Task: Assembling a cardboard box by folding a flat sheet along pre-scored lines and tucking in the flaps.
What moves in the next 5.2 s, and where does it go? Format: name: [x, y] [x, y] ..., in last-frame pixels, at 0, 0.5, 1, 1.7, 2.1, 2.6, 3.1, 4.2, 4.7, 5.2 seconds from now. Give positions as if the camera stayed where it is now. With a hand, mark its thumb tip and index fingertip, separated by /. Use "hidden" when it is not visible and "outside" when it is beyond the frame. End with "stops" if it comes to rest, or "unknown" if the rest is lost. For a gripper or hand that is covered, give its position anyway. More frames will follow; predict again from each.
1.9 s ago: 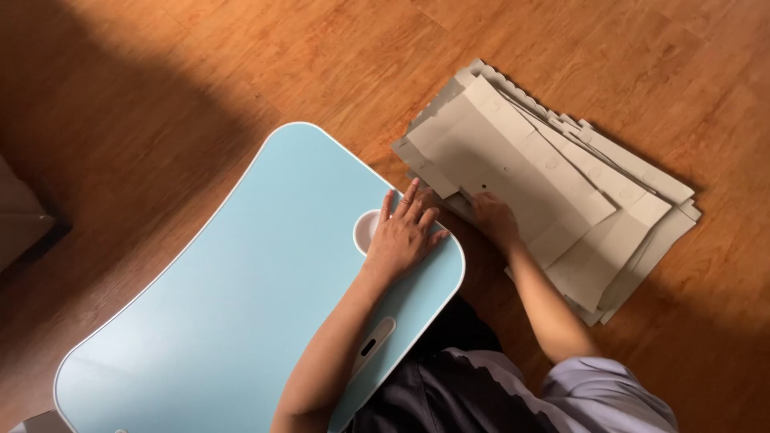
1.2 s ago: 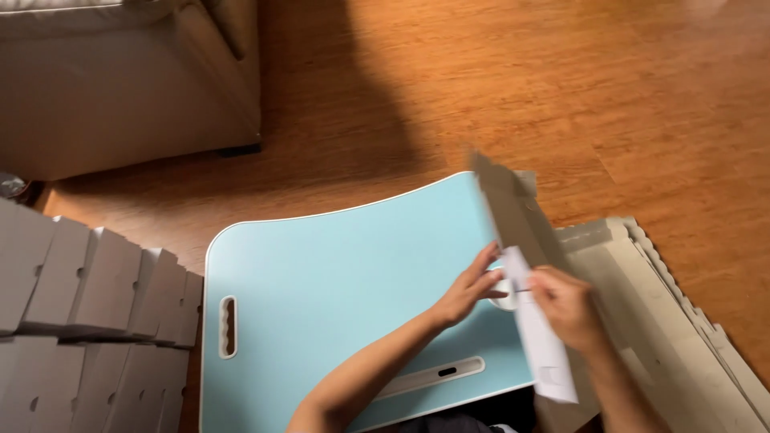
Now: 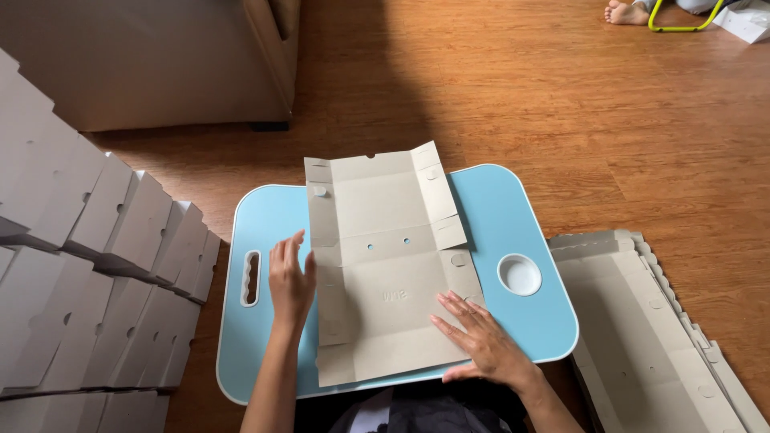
white and grey cardboard box blank: [391, 265] [387, 270] [396, 283] [397, 285] [396, 288] [400, 291] [403, 300] [406, 295] stops
left hand: [308, 253]/[303, 234] [365, 396]/[372, 350] [349, 391]/[379, 356] [345, 391]/[379, 359] [340, 395]/[377, 362] [356, 405]/[380, 376] [368, 401]/[365, 399] [418, 408]/[421, 363] [404, 414]/[406, 362] [356, 405]/[364, 356]
right hand: [439, 382]/[430, 315] [441, 386]/[426, 331] [484, 373]/[431, 349] [480, 373]/[430, 355] [481, 384]/[430, 358] [468, 409]/[436, 364] [469, 400]/[458, 381] [430, 380]/[425, 349] [424, 413]/[435, 350] [464, 395]/[456, 350]

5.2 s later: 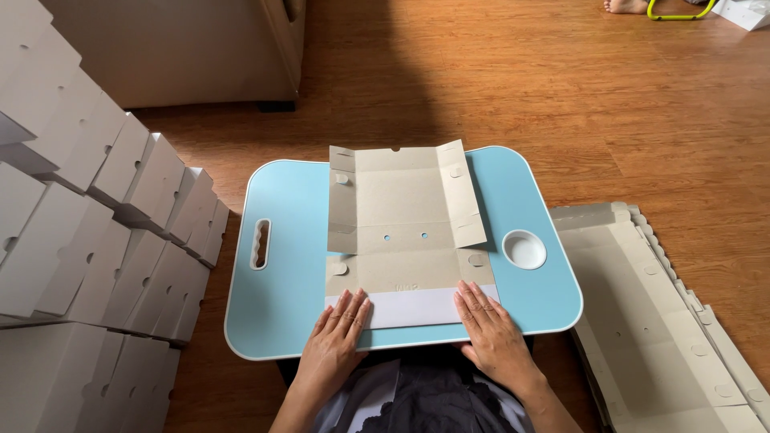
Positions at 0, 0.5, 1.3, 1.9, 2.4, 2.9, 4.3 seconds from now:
white and grey cardboard box blank: [408, 243] [409, 246] [413, 248] [409, 235] [407, 235] [424, 227] [413, 223]
left hand: [360, 353]/[368, 302] [361, 351]/[368, 307] [344, 303]/[339, 277] [341, 231]/[330, 212] [352, 242]/[355, 220] [422, 253]/[421, 223] [417, 244]/[415, 216]
right hand: [463, 343]/[455, 296] [477, 344]/[463, 300] [506, 288]/[504, 269] [475, 217]/[477, 202] [471, 224]/[475, 207] [414, 236]/[417, 215] [428, 172]/[440, 159]

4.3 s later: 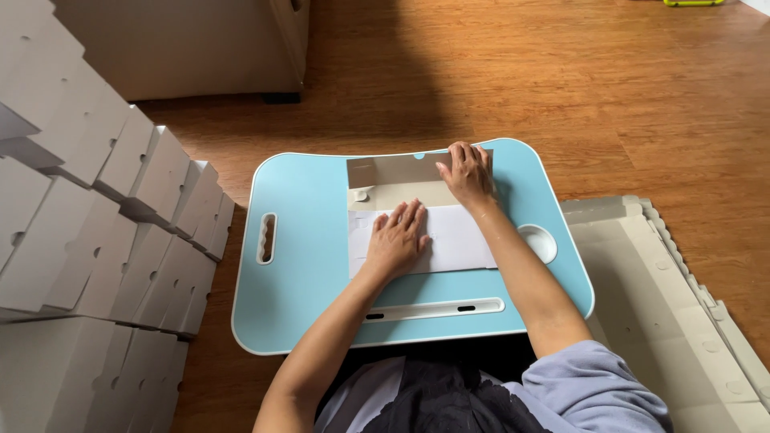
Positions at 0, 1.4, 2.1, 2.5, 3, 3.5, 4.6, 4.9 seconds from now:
white and grey cardboard box blank: [421, 216] [422, 240] [427, 236] stops
left hand: [425, 238]/[423, 210] [425, 224]/[423, 200] [419, 217]/[413, 192] [417, 216]/[413, 192] [415, 213]/[412, 189] [409, 209]/[403, 186] [400, 207]/[395, 183] [399, 207]/[395, 183]
right hand: [436, 165]/[449, 151] [432, 215]/[437, 195] [423, 213]/[427, 189] [420, 209]/[425, 187] [428, 202]/[437, 180] [438, 196]/[451, 178] [405, 213]/[401, 193] [406, 212]/[401, 192]

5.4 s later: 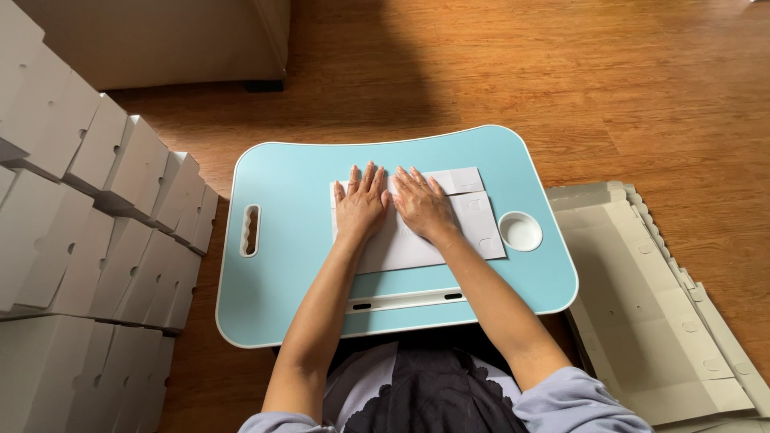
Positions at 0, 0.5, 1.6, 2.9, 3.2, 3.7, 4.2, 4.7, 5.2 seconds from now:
white and grey cardboard box blank: [415, 221] [410, 222] [411, 222] [415, 220] [410, 220] [415, 222] [413, 220] [421, 241] [415, 237]
left hand: [385, 192]/[381, 169] [368, 190]/[360, 167] [372, 192]/[367, 168] [377, 193]/[366, 168] [374, 193]/[364, 170] [331, 205]/[316, 186] [344, 248]/[334, 213] [332, 299]/[336, 277] [330, 315]/[354, 298]
right hand: [395, 197]/[392, 177] [438, 186]/[446, 165] [442, 187]/[449, 165] [400, 193]/[409, 171] [442, 184]/[453, 164] [491, 176]/[498, 157] [486, 235]/[497, 203] [525, 285]/[531, 252] [514, 301]/[499, 279]

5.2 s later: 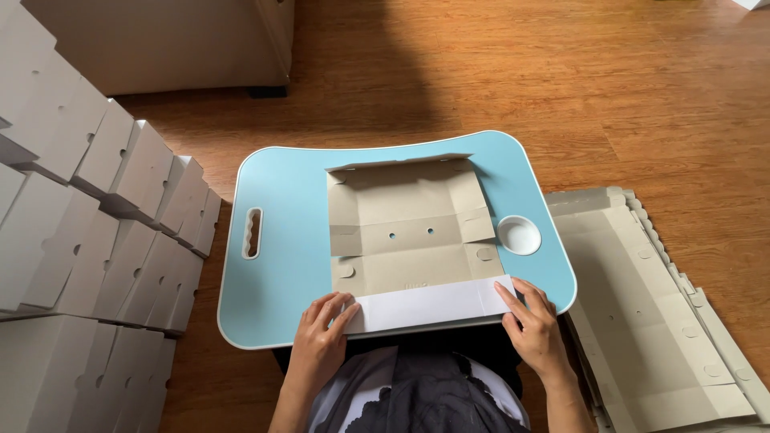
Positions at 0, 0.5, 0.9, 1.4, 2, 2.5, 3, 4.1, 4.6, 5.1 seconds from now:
left hand: [330, 323]/[354, 306] [376, 323]/[373, 295] [381, 311]/[363, 274] [394, 309]/[376, 273] [370, 320]/[342, 276] [339, 315]/[343, 306] [339, 328]/[351, 335] [395, 347]/[387, 322] [385, 321]/[390, 316] [391, 326]/[409, 306]
right hand: [514, 310]/[498, 287] [466, 324]/[473, 286] [452, 319]/[462, 277] [435, 315]/[442, 277] [475, 304]/[491, 265] [498, 305]/[497, 292] [513, 320]/[503, 328] [468, 348]/[454, 321] [475, 333]/[454, 321] [480, 326]/[456, 305]

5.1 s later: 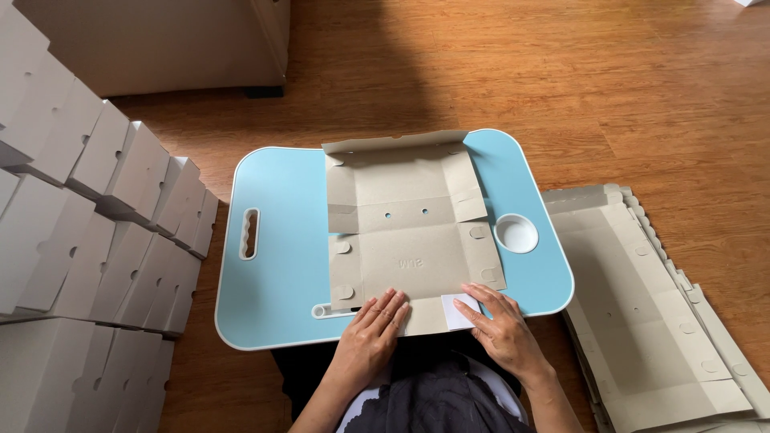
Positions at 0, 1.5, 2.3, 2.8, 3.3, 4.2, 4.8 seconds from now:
left hand: [390, 325]/[408, 304] [423, 333]/[452, 302] [421, 335]/[451, 300] [373, 287]/[380, 262] [340, 272]/[330, 243] [378, 281]/[381, 248] [377, 264]/[385, 242]
right hand: [479, 324]/[455, 303] [481, 272]/[488, 246] [443, 267]/[440, 249] [442, 265]/[438, 255] [442, 267]/[439, 255] [441, 268]/[438, 256] [442, 255]/[439, 249]

